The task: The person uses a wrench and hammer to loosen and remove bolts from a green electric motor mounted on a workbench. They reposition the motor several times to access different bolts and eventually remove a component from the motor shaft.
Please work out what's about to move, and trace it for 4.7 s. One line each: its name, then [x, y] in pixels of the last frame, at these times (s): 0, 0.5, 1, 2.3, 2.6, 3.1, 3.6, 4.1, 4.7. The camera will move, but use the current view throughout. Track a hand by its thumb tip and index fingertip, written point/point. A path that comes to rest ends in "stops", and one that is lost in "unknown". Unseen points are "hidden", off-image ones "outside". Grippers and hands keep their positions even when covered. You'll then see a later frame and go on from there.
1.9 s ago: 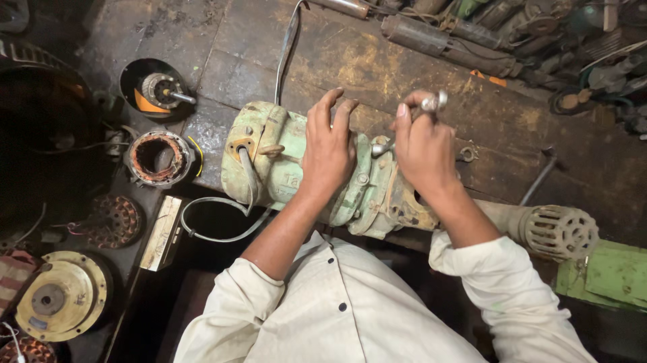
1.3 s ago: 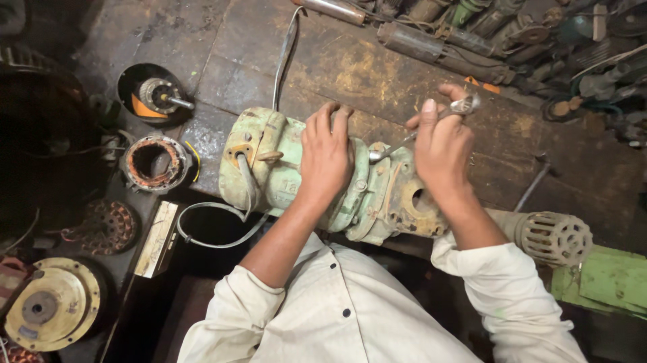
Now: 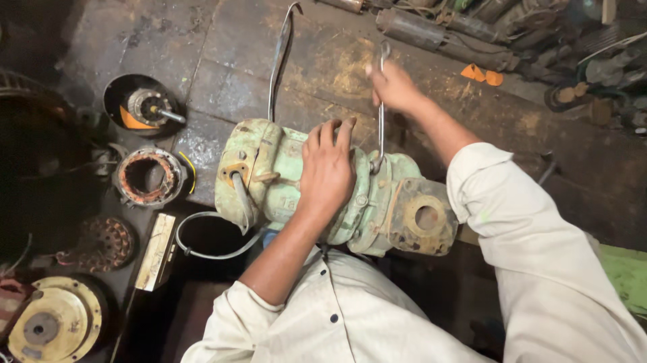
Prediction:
silver offset ring wrench: [381, 111] [412, 133] [417, 152] [426, 130] [419, 131] [424, 135] [431, 127] [421, 112] [419, 103]
left hand: [343, 155]/[349, 120] [343, 158]/[349, 124] [348, 158]/[347, 128] [347, 156]/[353, 125] [351, 161]/[354, 135] [369, 162]/[375, 141] [459, 209]/[438, 192] [451, 203]/[432, 192] [449, 199]/[435, 192]
right hand: [367, 67]/[374, 82] [414, 102]/[416, 98] [421, 131]/[417, 129] [433, 87]/[417, 102] [434, 73]/[439, 69] [458, 60]/[469, 63] [422, 48]/[450, 67] [421, 48]/[435, 52] [411, 37]/[425, 38]

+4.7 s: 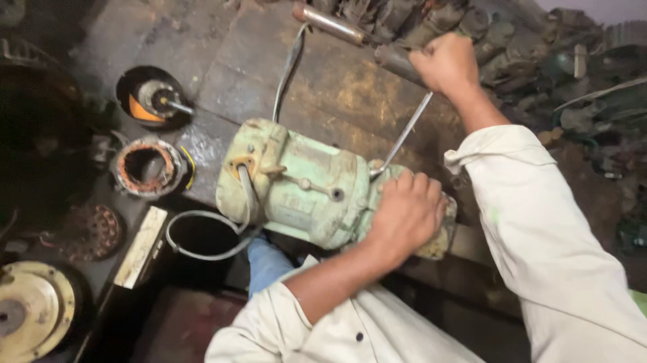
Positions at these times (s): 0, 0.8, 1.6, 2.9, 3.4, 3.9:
silver offset ring wrench: [419, 111] [419, 121] [422, 133] hidden hidden [422, 137]
left hand: [445, 200]/[432, 193] [462, 244]/[469, 209] [453, 246]/[458, 220] [440, 210]/[432, 198] [440, 211]/[430, 198] [441, 222]/[435, 198]
right hand: [415, 47]/[428, 50] [456, 50]/[445, 68] [477, 71]/[461, 95] unknown

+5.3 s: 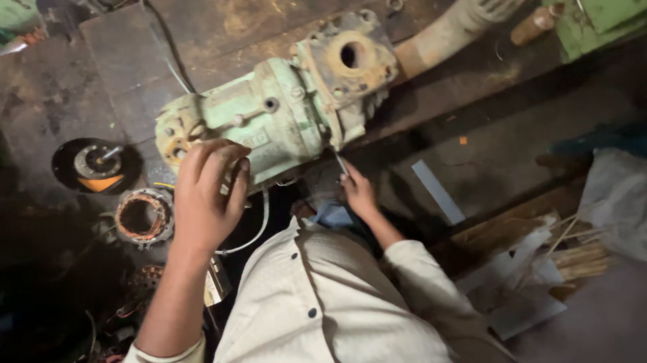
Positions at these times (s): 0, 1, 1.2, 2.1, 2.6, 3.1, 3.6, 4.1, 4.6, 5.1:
silver offset ring wrench: [345, 171] [330, 173] [329, 173] [319, 162] [326, 152] [333, 183] [345, 186] [349, 191] [345, 183] [342, 175]
left hand: [244, 167]/[241, 154] [240, 189]/[236, 176] [241, 190]/[240, 176] [273, 194]/[275, 171] [277, 192]/[278, 174] [295, 162]/[294, 131] [395, 103]/[390, 36] [394, 108]/[390, 40] [397, 95]/[387, 38] [394, 57]/[387, 27]
right hand: [343, 177]/[343, 162] [324, 178]/[329, 160] [325, 178]/[330, 156] [317, 172]/[321, 151] [321, 155]/[320, 134] [332, 187]/[337, 179] [340, 203]/[352, 189] [346, 216]/[356, 199] [346, 194]/[349, 193] [336, 189]/[339, 184]

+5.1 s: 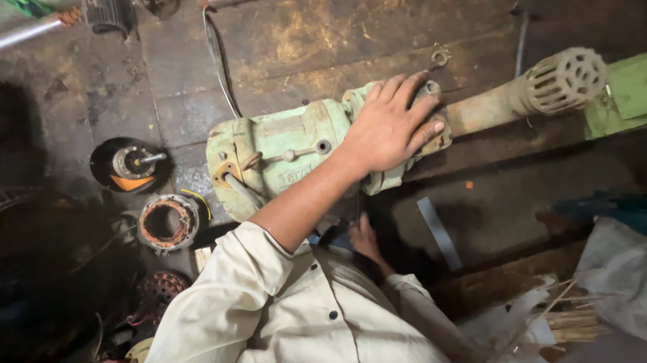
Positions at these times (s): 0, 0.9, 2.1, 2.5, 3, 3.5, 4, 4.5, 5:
silver offset ring wrench: [360, 210] [476, 190] [323, 202] [309, 213] [288, 221] [286, 217] [291, 215] [286, 218] [362, 186]
left hand: [439, 126]/[435, 96] [372, 210]/[368, 178] [333, 194]/[347, 199] [316, 204]/[330, 208] [296, 214]/[311, 220] [293, 213]/[308, 218] [298, 212]/[312, 217] [293, 213]/[307, 216] [363, 189]/[381, 179]
right hand: [352, 223]/[356, 217] [461, 197]/[461, 189] [440, 165]/[445, 146] [439, 176]/[445, 158] [437, 171]/[449, 160] [436, 172]/[448, 160] [425, 174]/[438, 160] [421, 175]/[436, 159] [410, 196]/[401, 166]

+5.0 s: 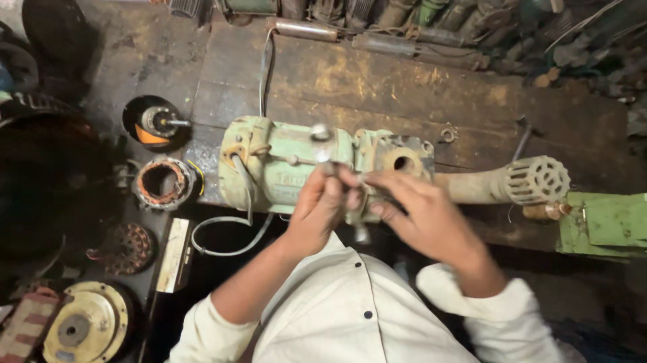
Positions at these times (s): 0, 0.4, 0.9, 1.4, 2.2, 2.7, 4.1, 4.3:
silver offset ring wrench: [339, 185] [459, 190] [442, 194] [445, 209] [438, 211] [435, 213] [427, 205] [427, 201]
left hand: [337, 182]/[356, 182] [355, 208]/[361, 189] [354, 213]/[361, 192] [355, 214]/[360, 192] [359, 212]/[360, 193] [359, 212]/[360, 194] [357, 206]/[359, 192] [358, 213]/[362, 183]
right hand: [376, 209]/[378, 183] [453, 207]/[444, 209] [444, 211]/[435, 211] [446, 226]/[437, 229] [440, 229]/[431, 230] [439, 232]/[430, 233] [432, 225]/[423, 226] [433, 221]/[424, 222]

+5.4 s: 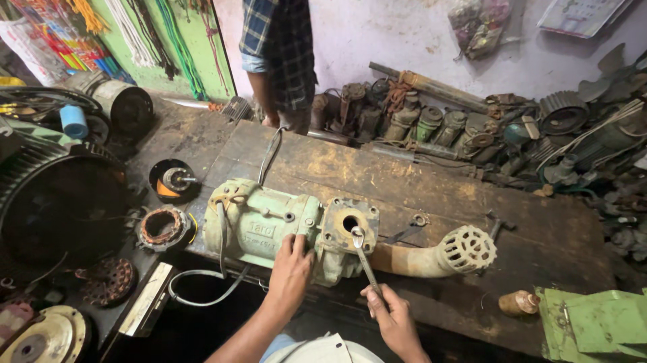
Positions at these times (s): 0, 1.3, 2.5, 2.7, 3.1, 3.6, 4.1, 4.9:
silver offset ring wrench: [370, 275] [368, 273] [347, 290] [316, 296] [299, 290] [292, 305] [291, 299] [294, 306]
left hand: [307, 266]/[311, 252] [302, 264]/[310, 245] [291, 256]/[299, 239] [278, 248]/[287, 234] [283, 256]/[297, 243] [287, 255]/[299, 241] stops
right hand: [370, 293]/[365, 296] [369, 295]/[363, 298] [342, 307]/[353, 280] [314, 314]/[324, 287] [292, 300]/[307, 280] [291, 303]/[304, 282] [300, 295]/[297, 274] [292, 310]/[307, 293]

